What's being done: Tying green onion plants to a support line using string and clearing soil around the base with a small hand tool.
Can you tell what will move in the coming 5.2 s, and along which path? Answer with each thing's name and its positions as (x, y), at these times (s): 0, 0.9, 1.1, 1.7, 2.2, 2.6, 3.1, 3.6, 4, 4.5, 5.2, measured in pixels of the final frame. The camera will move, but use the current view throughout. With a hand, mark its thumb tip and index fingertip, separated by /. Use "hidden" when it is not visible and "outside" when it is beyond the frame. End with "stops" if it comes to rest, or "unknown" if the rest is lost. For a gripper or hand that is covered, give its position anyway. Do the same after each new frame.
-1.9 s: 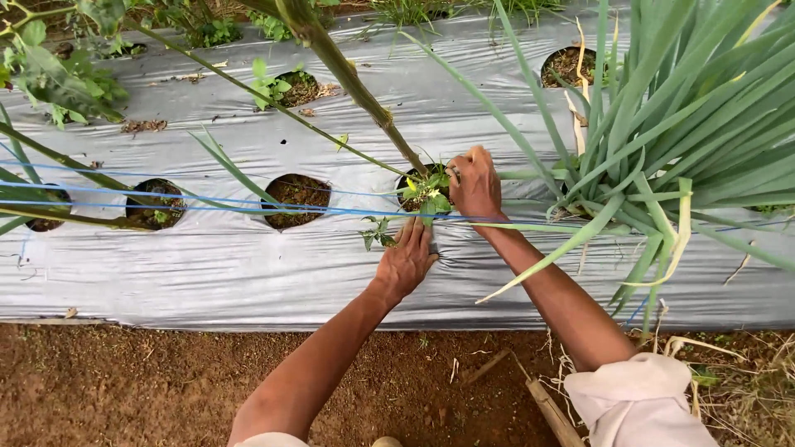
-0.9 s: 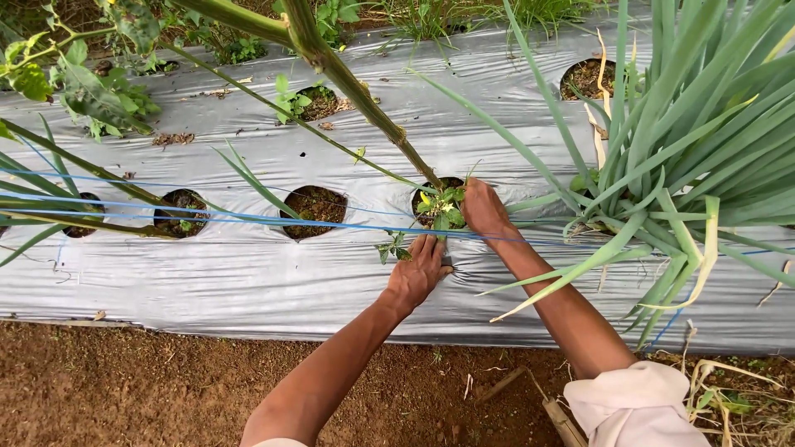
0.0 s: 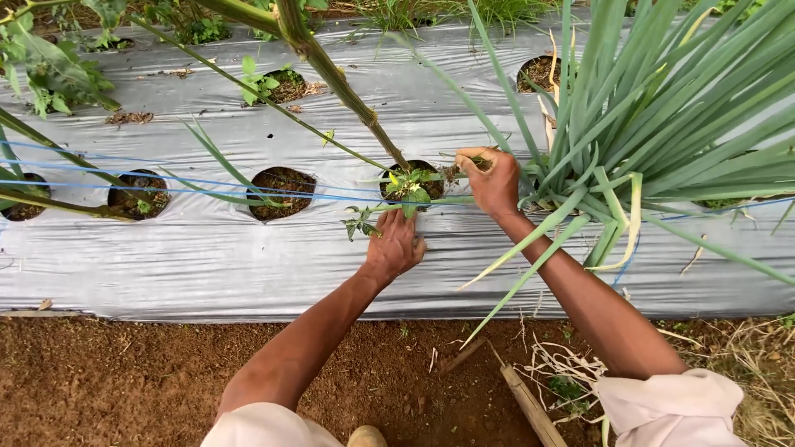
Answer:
small green weed tuft: (470, 165) (568, 285) (649, 334) (563, 371) hidden hidden hidden hidden hidden hidden hidden
left hand: (422, 245)/(414, 219) (519, 299)/(519, 302) (570, 333)/(569, 325) (486, 342)/(483, 342) (376, 357)/(374, 366) (394, 338)/(370, 330) (436, 342)/(423, 341) (614, 403)/(595, 372) (486, 325)/(470, 332) (481, 321)/(478, 328) (538, 356)/(525, 344)
right hand: (458, 160)/(456, 154) (556, 283)/(556, 275) (629, 338)/(627, 330) (558, 374)/(545, 359) (426, 369)/(424, 361) (421, 371)/(422, 368) (495, 345)/(501, 350) (603, 340)/(614, 350) (589, 352)/(586, 348) (587, 363)/(586, 367) (586, 339)/(588, 340)

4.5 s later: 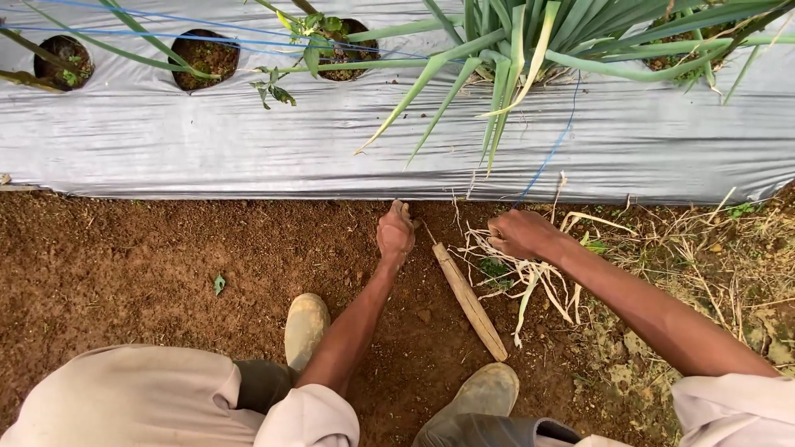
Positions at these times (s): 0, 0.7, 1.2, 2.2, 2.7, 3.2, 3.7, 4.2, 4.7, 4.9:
small wooden-handled hoe: (460, 286) (460, 286) (460, 286) (460, 286) (460, 286) (458, 301) (444, 286) (436, 293) (415, 330) (434, 317)
left hand: (411, 201)/(411, 209) (447, 226)/(439, 217) (374, 206)/(368, 220) (467, 225)/(462, 217) (550, 229)/(546, 226) (506, 217)/(503, 204) (506, 213)/(505, 212) (547, 219)/(555, 220) (622, 256)/(633, 260) (572, 244)/(579, 249)
right hand: (503, 239)/(500, 243) (502, 215)/(505, 217) (503, 229)/(497, 226) (487, 280)/(492, 267) (494, 301)/(493, 295) (452, 300)/(461, 277) (434, 281)/(436, 252) (428, 257)/(436, 258) (443, 308)/(437, 313) (461, 300)/(454, 304)

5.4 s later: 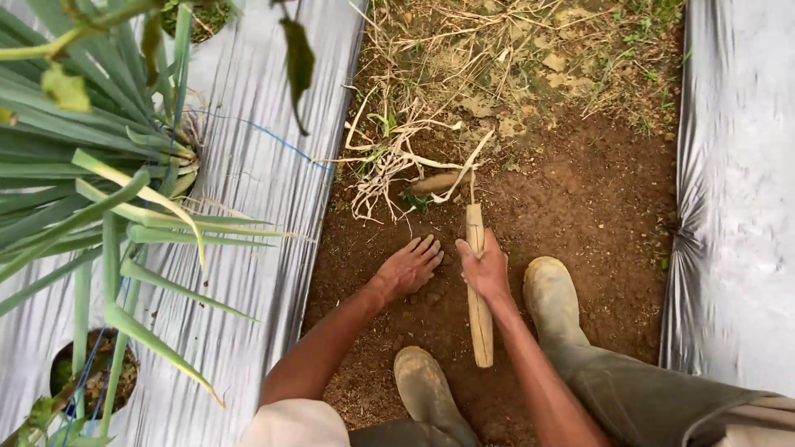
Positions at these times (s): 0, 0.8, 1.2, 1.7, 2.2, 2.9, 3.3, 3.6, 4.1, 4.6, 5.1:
small wooden-handled hoe: (477, 263) (461, 232) (492, 279) (499, 270) (499, 275) (500, 225) (496, 204) (457, 192) (471, 190) (466, 189) (516, 127)
left hand: (429, 277)/(441, 253) (404, 241)/(401, 234) (389, 246)/(406, 232) (433, 242)/(433, 217) (425, 190)/(430, 181) (417, 177)/(418, 148) (468, 155)/(471, 139) (450, 134)/(453, 120) (366, 147)/(361, 110) (425, 181)/(403, 193) (540, 108)/(539, 123)
right hand: (459, 241)/(468, 236) (452, 210)/(460, 209) (481, 256)/(481, 255) (485, 254)/(487, 247) (490, 257)/(491, 258) (500, 207)/(504, 213) (497, 189)/(498, 195) (457, 174)/(465, 192) (473, 171)/(479, 175) (463, 171)/(472, 177) (446, 144)/(450, 133)

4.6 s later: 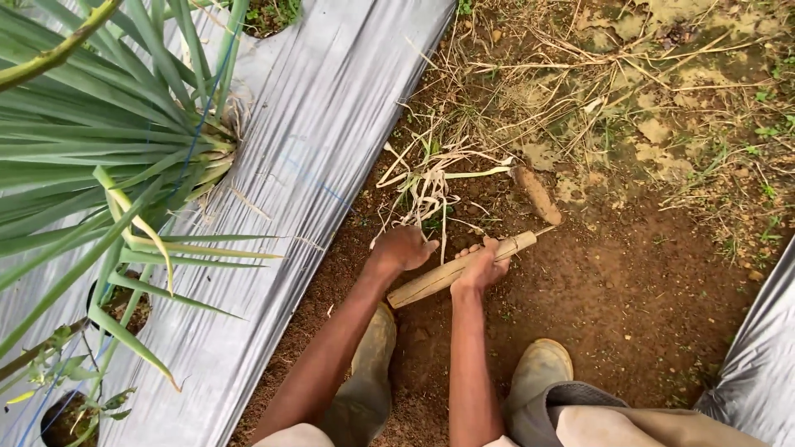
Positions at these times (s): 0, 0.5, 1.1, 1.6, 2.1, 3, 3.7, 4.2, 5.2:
small wooden-handled hoe: (484, 258) (544, 229) (480, 286) stops
thin blue string: (311, 176) (311, 176) (311, 176) (311, 176) (310, 151) (309, 101) (295, 103) (279, 95) (229, 70)
left hand: (439, 242)/(419, 240) (563, 241)/(560, 253) (455, 218)/(453, 212) (329, 149)/(302, 132) (235, 136)/(242, 138) (239, 88)/(249, 97) (267, 94)/(276, 90) (319, 131)/(312, 144) (201, 168)/(177, 164)
right hand: (488, 240)/(499, 244) (466, 221)/(480, 205) (396, 229)/(381, 220) (428, 197)/(413, 196) (412, 179)/(402, 194) (298, 109)/(308, 108) (230, 89)/(238, 81) (222, 45)/(221, 36) (227, 24)/(219, 28)

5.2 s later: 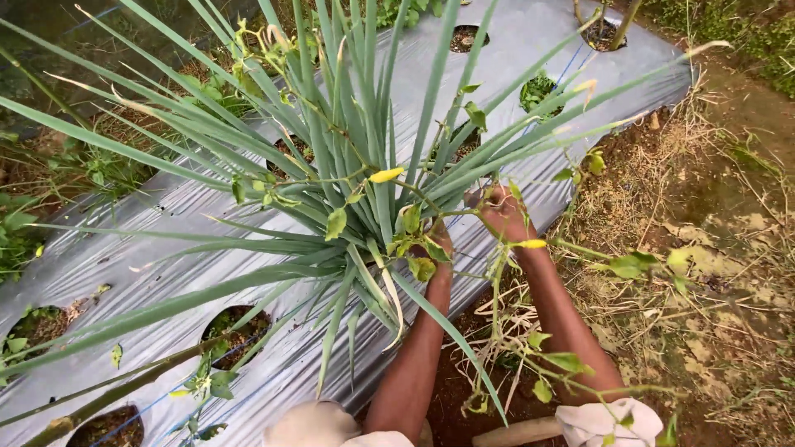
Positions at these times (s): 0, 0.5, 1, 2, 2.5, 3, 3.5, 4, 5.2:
thin blue string: (460, 214) (469, 226) (449, 289) (452, 402) (408, 370) hidden hidden hidden hidden
left hand: (413, 262)/(392, 253) (440, 214)/(410, 217) (443, 237)/(447, 235) (399, 341)/(405, 314) (363, 280)/(390, 270) (283, 309)/(335, 300) (216, 330)/(255, 290) (258, 377)/(250, 364) (262, 333)/(267, 332)
right hand: (485, 196)/(475, 195) (502, 241)/(506, 255) (468, 345)/(449, 333) (511, 445)/outside (451, 439)/outside (252, 388)/(266, 393) (202, 439)/(220, 429) (227, 385)/(236, 389) (272, 373)/(275, 376)

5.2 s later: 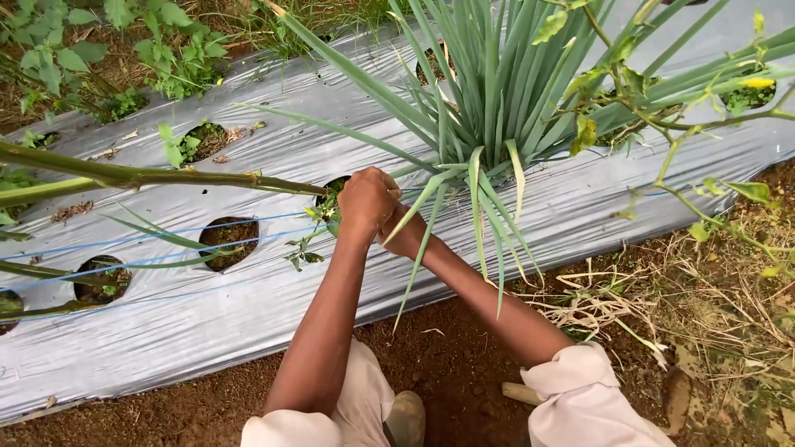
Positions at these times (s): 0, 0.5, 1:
left hand: (395, 194)/(399, 195) (398, 202)/(399, 197) (517, 335)/(542, 326)
right hand: (388, 233)/(390, 235) (436, 355)/(433, 350) (502, 416)/(507, 412)

